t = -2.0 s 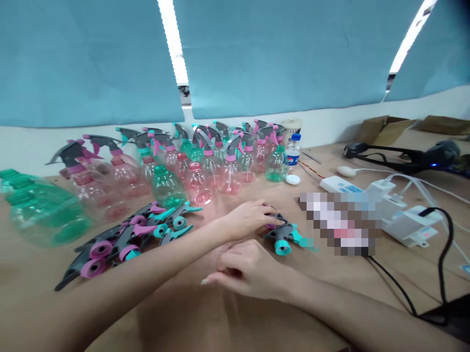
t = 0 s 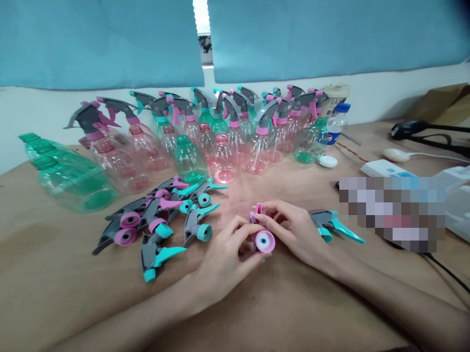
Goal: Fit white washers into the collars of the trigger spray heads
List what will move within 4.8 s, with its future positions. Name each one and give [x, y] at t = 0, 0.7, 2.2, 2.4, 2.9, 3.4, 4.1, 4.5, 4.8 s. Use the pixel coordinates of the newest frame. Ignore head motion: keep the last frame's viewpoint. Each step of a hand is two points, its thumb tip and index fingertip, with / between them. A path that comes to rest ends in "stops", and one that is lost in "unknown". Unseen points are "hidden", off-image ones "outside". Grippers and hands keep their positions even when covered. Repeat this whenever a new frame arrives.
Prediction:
pink and grey trigger spray head: [259, 233] [251, 223] [248, 226] [247, 227] [252, 228] [253, 230] [247, 224] stops
white washer: [264, 241] [254, 229] [253, 228] [253, 228] [257, 232] [260, 236] [264, 229] [269, 215] [269, 212]
left hand: [262, 252]/[267, 238] [254, 239]/[259, 226] [253, 237]/[254, 224] [253, 238]/[255, 223] [252, 241]/[260, 229] [251, 242]/[261, 236] [257, 233]/[257, 228] stops
right hand: [260, 219]/[255, 213] [264, 216]/[261, 216] [256, 237]/[251, 225] [256, 239]/[252, 226] [256, 241]/[257, 232] [257, 244]/[260, 236] [256, 236]/[262, 237] [263, 219]/[262, 209] [271, 216]/[263, 211]

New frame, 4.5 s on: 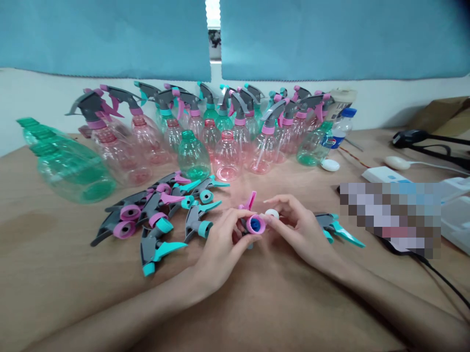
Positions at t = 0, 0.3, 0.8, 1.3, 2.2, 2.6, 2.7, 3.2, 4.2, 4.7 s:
white washer: [272, 214] [273, 211] [263, 231] [260, 229] [260, 230] [259, 228] [259, 228] [258, 231] [261, 232] [258, 229]
left hand: [257, 233]/[258, 222] [258, 235]/[259, 223] [261, 238]/[262, 223] stops
right hand: [266, 218]/[266, 208] [275, 215]/[267, 210] [268, 226]/[258, 228] [274, 222]/[262, 214] [272, 235]/[265, 230] [270, 236]/[265, 230] [269, 236]/[264, 229] [266, 235]/[262, 230] [269, 239]/[260, 233] [264, 233]/[260, 230]

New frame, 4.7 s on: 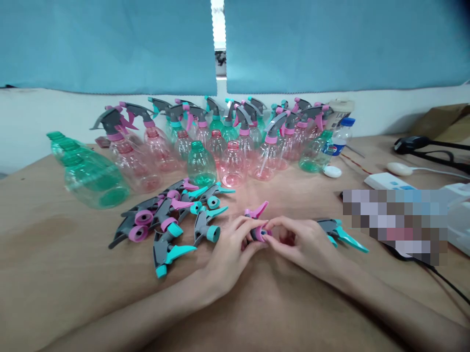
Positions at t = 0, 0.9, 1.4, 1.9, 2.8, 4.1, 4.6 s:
pink and grey trigger spray head: [256, 230] [257, 227] [259, 228] [260, 230] [188, 213] stops
teal and grey trigger spray head: [333, 230] [333, 230] [333, 230] [333, 230] [333, 230] [256, 226] [255, 228]
white washer: hidden hidden hidden hidden [342, 250] [261, 230] [258, 230]
left hand: [263, 241]/[270, 228] [263, 239]/[268, 224] [262, 241]/[269, 225] [261, 242]/[268, 227] [254, 222]/[261, 217] [265, 240]/[265, 226] [266, 245]/[266, 227]
right hand: [269, 236]/[266, 234] [265, 245]/[264, 238] [264, 251]/[263, 231] [275, 244]/[277, 226] [275, 303]/[281, 280] [271, 237]/[275, 219] [263, 251]/[264, 235]

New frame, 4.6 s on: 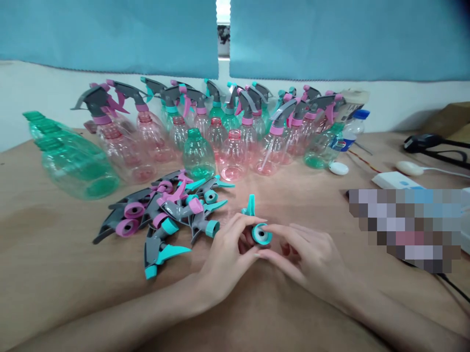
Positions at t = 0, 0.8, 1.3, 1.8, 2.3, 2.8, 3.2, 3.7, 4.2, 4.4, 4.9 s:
teal and grey trigger spray head: [256, 230] [261, 233] [262, 235] [265, 238] [264, 236] [258, 231] [260, 233] [259, 231] stops
white washer: [261, 234] [265, 240] [265, 242] [268, 246] [267, 247] [262, 238] [267, 246] [264, 245] [263, 241] [264, 243] [277, 222]
left hand: [266, 246]/[267, 227] [269, 251]/[274, 234] [269, 251]/[275, 236] [272, 255]/[276, 245] [273, 253]/[275, 250] [267, 247]/[269, 231] [267, 248]/[271, 233] [272, 244]/[270, 234] [270, 245]/[270, 232] [267, 244]/[269, 230] [263, 245]/[269, 227]
right hand: [264, 254]/[265, 235] [265, 252]/[268, 240] [264, 255]/[266, 241] [263, 259]/[270, 248] [262, 255]/[277, 258] [266, 250]/[270, 234] [264, 253]/[268, 243] [272, 244]/[271, 246] [267, 248]/[264, 244] [271, 242]/[270, 246] [279, 221]/[280, 209]

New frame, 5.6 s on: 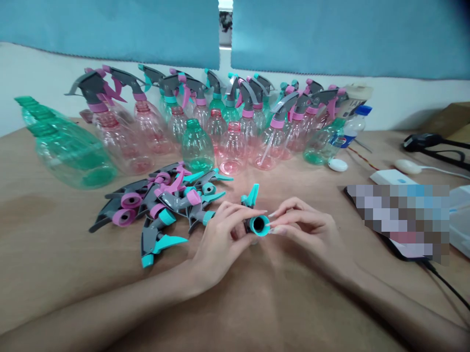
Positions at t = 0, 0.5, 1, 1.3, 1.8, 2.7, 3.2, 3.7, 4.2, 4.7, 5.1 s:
teal and grey trigger spray head: [256, 221] [258, 226] [256, 224] [255, 225] [255, 226] [256, 226] [257, 228] [259, 223] [213, 190] [238, 198] [229, 200]
white washer: [274, 224] [263, 230] [261, 228] [261, 228] [261, 230] [262, 230] [264, 231] [263, 230] hidden hidden hidden
left hand: [258, 234]/[267, 217] [257, 239]/[268, 224] [259, 238]/[269, 223] [260, 237]/[270, 223] [256, 235]/[267, 225] [258, 237]/[268, 225] [262, 240]/[268, 229] [262, 240]/[268, 220] [195, 202]/[206, 189] [145, 211]/[150, 194] [150, 232]/[142, 194]
right hand: [274, 226]/[269, 228] [272, 228]/[257, 216] [273, 235]/[268, 230] [273, 234]/[268, 227] [272, 235]/[265, 229] [267, 235]/[265, 232] [269, 237]/[262, 236] [279, 224]/[278, 218] [270, 221]/[268, 224] [253, 226]/[249, 198] [229, 207]/[226, 202]

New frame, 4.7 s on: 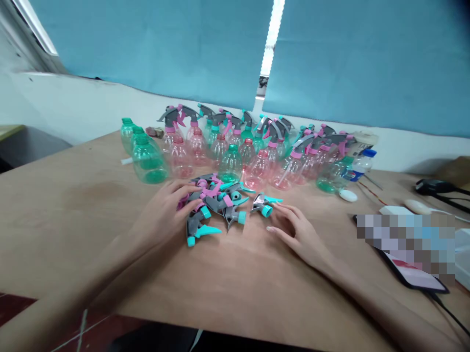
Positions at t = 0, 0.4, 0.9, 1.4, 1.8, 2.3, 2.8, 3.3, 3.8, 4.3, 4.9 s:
pink and grey trigger spray head: [217, 200] [217, 200] [217, 200] [217, 200] [217, 200] [217, 200] [221, 198] [201, 192] [218, 218] [271, 219] [269, 228]
teal and grey trigger spray head: [263, 204] [255, 205] [235, 196] [233, 194] [236, 195] stops
teal and grey trigger spray head: [195, 229] [195, 229] [197, 233] [199, 241] [200, 255] [194, 241] [188, 238] [190, 232] [200, 224] [208, 217] [208, 217]
teal and grey trigger spray head: [203, 212] [203, 212] [202, 215] [202, 223] [202, 235] [209, 222] [208, 234] [207, 227] hidden hidden hidden
left hand: [201, 199]/[201, 190] [198, 217]/[195, 189] [196, 222]/[199, 208] [204, 251]/[207, 238] [211, 244]/[206, 232] [216, 225]/[221, 209] [226, 204]/[227, 180] [211, 198]/[199, 161] [227, 224]/[219, 186] [271, 230]/[275, 215] [271, 241]/[271, 228]
right hand: [273, 229]/[272, 206] [255, 210]/[251, 206] [231, 202]/[229, 197] [225, 222]/[226, 193] [239, 224]/[238, 201] [239, 234]/[237, 216] [242, 230]/[240, 216] [199, 254]/[205, 244] [238, 217]/[233, 210] [274, 226]/[271, 223] [274, 222]/[274, 223]

